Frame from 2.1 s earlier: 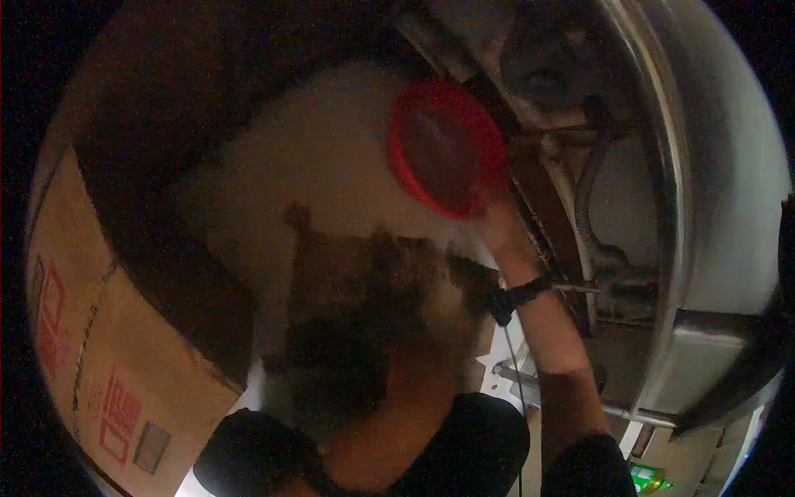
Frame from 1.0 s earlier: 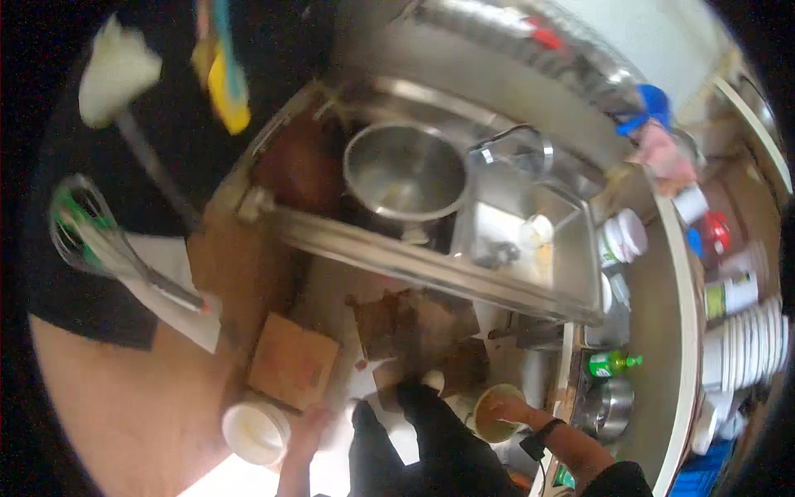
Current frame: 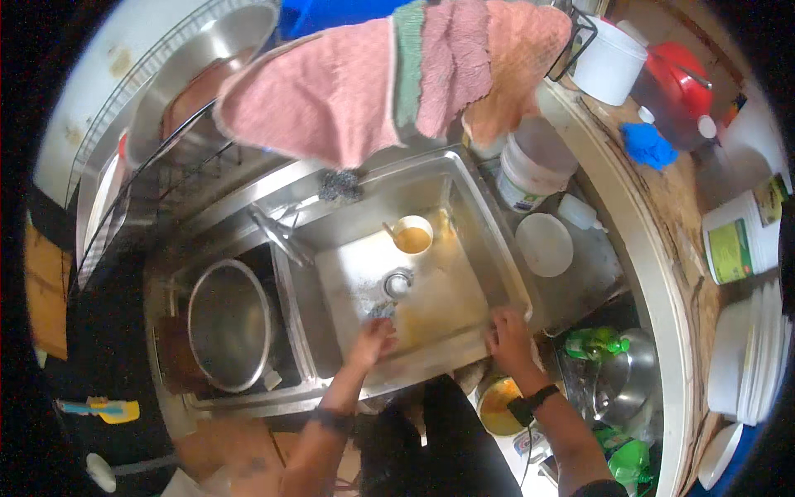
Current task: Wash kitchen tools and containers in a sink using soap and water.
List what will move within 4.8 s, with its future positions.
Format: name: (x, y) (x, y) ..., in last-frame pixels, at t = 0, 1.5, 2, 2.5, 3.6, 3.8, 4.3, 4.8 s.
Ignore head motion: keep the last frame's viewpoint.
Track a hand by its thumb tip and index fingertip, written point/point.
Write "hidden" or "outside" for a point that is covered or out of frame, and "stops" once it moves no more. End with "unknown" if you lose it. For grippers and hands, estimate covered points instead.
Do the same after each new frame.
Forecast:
small white plastic tub with green label: (412, 235) (359, 219) (352, 225) (366, 281) (366, 281) (368, 283) (351, 279) (447, 311)
wooden-handled pastry brush: (396, 234) (327, 258) (332, 255) (359, 268) (359, 268) (356, 266) (343, 260) (435, 298)
left hand: (388, 327)/(388, 323) (337, 248)/(335, 245) (329, 252)/(329, 247) (329, 306)/(335, 310) (332, 286)/(323, 270) (357, 297)/(352, 293) (344, 298)/(351, 293) (421, 326)/(428, 327)
right hand: (493, 336)/(498, 316) (482, 338)/(486, 323) (482, 337)/(486, 322) (485, 337)/(488, 324) (486, 333)/(489, 317) (491, 341)/(496, 323) (509, 414)/(518, 402) (605, 351)/(612, 343)

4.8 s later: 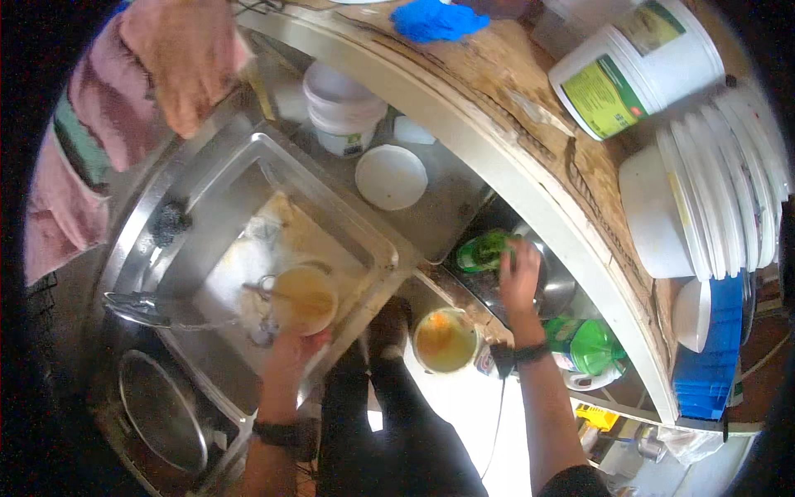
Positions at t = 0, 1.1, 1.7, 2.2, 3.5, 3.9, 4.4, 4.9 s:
small white plastic tub with green label: (303, 299) (467, 253) (416, 290) (256, 338) (284, 302) (323, 301) (291, 311) (227, 359)
wooden-handled pastry brush: (278, 296) (464, 289) (443, 290) (266, 346) (311, 303) (361, 302) (323, 306) (253, 332)
chrome faucet handle: (127, 304) (127, 304) (127, 304) (127, 304) (127, 304) (144, 311) (122, 301) (122, 301)
left hand: (302, 320)/(313, 314) (483, 278)/(464, 266) (404, 319)/(404, 305) (279, 359)/(273, 347) (227, 338)/(228, 327) (158, 278)/(141, 282) (219, 330)/(204, 312) (268, 382)/(224, 352)
right hand: (509, 256)/(514, 245) (504, 221)/(507, 211) (456, 291)/(447, 274) (308, 329)/(309, 321) (327, 325)/(320, 310) (354, 321)/(355, 306) (336, 319)/(334, 312) (277, 336)/(286, 334)

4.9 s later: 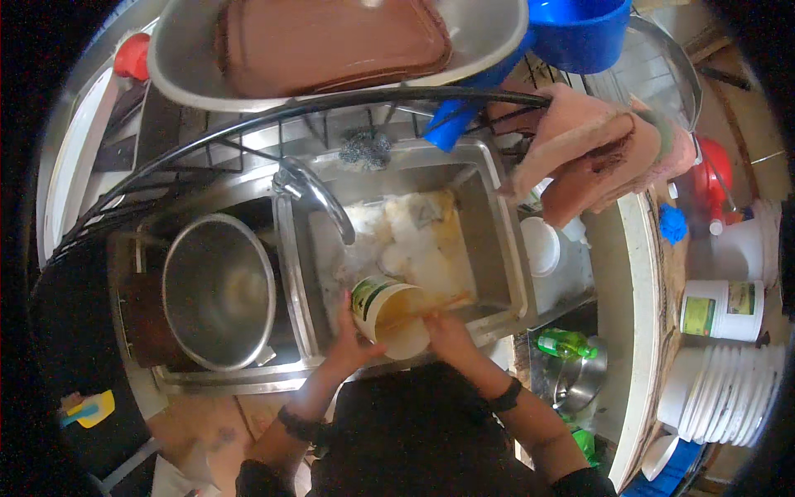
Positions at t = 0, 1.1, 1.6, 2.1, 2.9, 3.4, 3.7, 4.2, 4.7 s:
small white plastic tub with green label: (391, 317) (356, 292) (364, 296) (369, 300) stops
wooden-handled pastry brush: (429, 309) (399, 305) (400, 311) (387, 319) (395, 313) (384, 321) (396, 315) (399, 304) (396, 310)
left hand: (385, 347)/(346, 294) (365, 325)/(316, 275) (370, 327)/(325, 276) (368, 324)/(328, 277) (368, 325)/(331, 278) (358, 318)/(330, 280) (356, 323)/(337, 284) (362, 319)/(337, 279) (358, 321)/(331, 280)
right hand: (425, 318)/(423, 318) (413, 314)/(420, 313) (416, 325)/(408, 310) (402, 331)/(398, 325) (402, 317)/(398, 310) (399, 341)/(392, 328) (404, 317)/(404, 315) (400, 312)/(400, 313) (401, 321)/(399, 319)

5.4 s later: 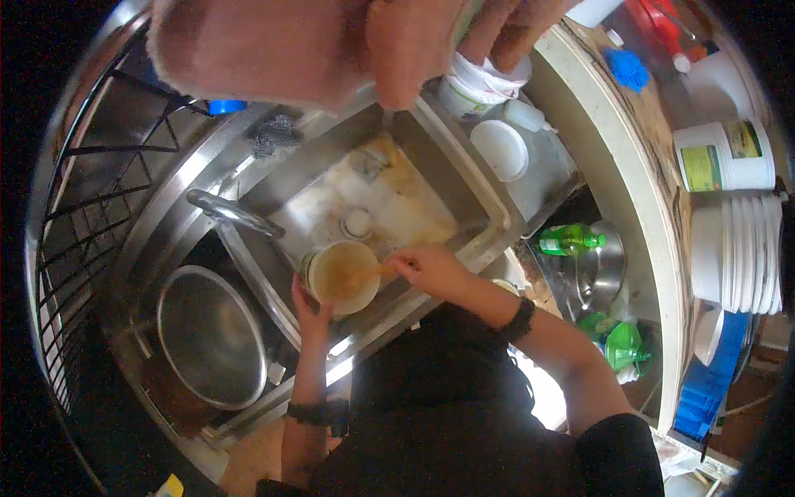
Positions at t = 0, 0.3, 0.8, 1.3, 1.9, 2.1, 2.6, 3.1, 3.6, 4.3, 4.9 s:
small white plastic tub with green label: (340, 277) (359, 282) (352, 264) (352, 266) (349, 270) (354, 276) (363, 275) (365, 273) (344, 282) (352, 275) (324, 223)
wooden-handled pastry brush: (379, 270) (375, 285) (370, 278) (393, 235) (393, 225) (396, 225) (399, 226) (387, 254) (418, 196) (448, 138) (459, 203)
left hand: (333, 298)/(296, 273) (336, 306)/(313, 269) (361, 304)/(307, 264) (358, 291)/(310, 266) (344, 293)/(307, 276) (346, 296)/(310, 279) (355, 300)/(322, 281) (369, 301)/(316, 274) (340, 302)/(297, 286) (340, 297)/(315, 290) (355, 277)/(359, 275)
right hand: (393, 276)/(389, 275) (377, 299)/(371, 285) (378, 287)/(367, 270) (374, 234)/(367, 238) (389, 190)/(399, 219) (400, 178)/(405, 213) (421, 178)/(398, 184) (365, 296)/(359, 282) (395, 221)/(374, 203) (416, 157)/(405, 159) (466, 229)/(458, 230)

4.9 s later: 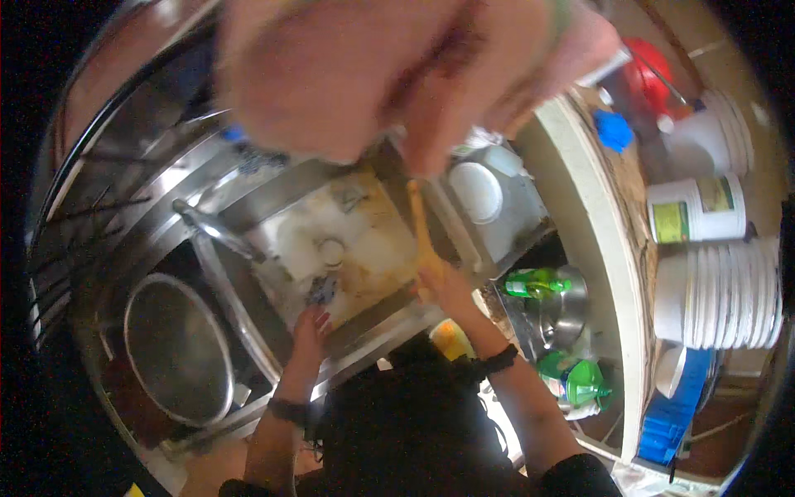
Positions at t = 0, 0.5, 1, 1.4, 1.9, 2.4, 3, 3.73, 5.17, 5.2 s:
wooden-handled pastry brush: (424, 242) (498, 290) (524, 287) (526, 284) (470, 284) (315, 335) (266, 307) (251, 285) (347, 289) (345, 296)
left hand: (313, 308)/(317, 306) (503, 296)/(507, 293) (521, 274)/(534, 274) (523, 275)/(535, 278) (465, 293)/(485, 280) (303, 328)/(332, 293) (270, 294)/(283, 279) (253, 299)/(274, 266) (288, 288)/(315, 271) (288, 289)/(316, 268)
right hand: (429, 269)/(420, 269) (556, 269)/(561, 266) (549, 274)/(557, 265) (546, 276)/(555, 261) (476, 377)/(474, 329) (376, 411)/(347, 355) (294, 302)/(281, 274) (290, 366)/(261, 300) (415, 220)/(417, 263) (419, 226)/(419, 268)

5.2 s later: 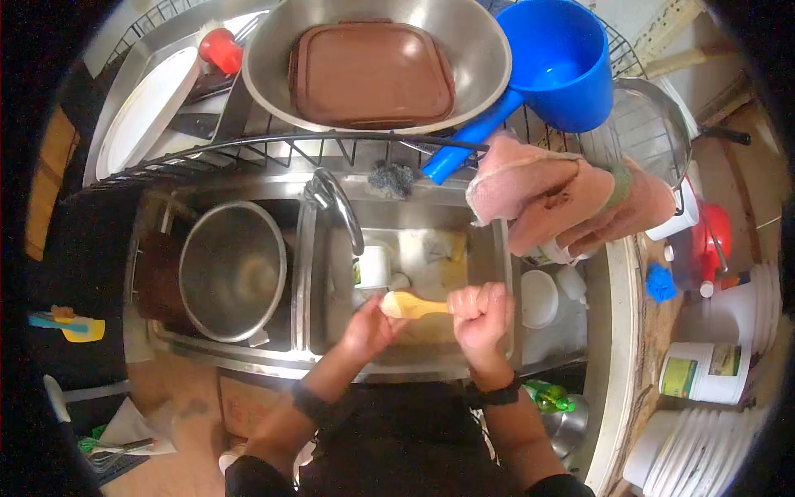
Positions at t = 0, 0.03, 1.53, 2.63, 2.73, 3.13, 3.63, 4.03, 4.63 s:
wooden-handled pastry brush: (429, 307) (426, 310) (400, 347) (440, 343) (439, 334) (433, 281) (424, 280) (430, 277) (517, 334)
left hand: (375, 287)/(402, 289) (375, 288)/(403, 287) (363, 285)/(403, 281) (375, 291)/(411, 284) (366, 286)/(405, 281) (402, 317)/(421, 328) (414, 339)/(409, 360) (413, 335)/(405, 358) (348, 295)/(347, 271)
right hand: (498, 287)/(483, 317) (499, 291)/(482, 320) (429, 351)/(424, 364) (436, 329)/(421, 345) (451, 309)/(430, 345) (441, 230)/(446, 272) (426, 230)/(428, 266) (439, 227)/(442, 263) (524, 309)/(513, 329)

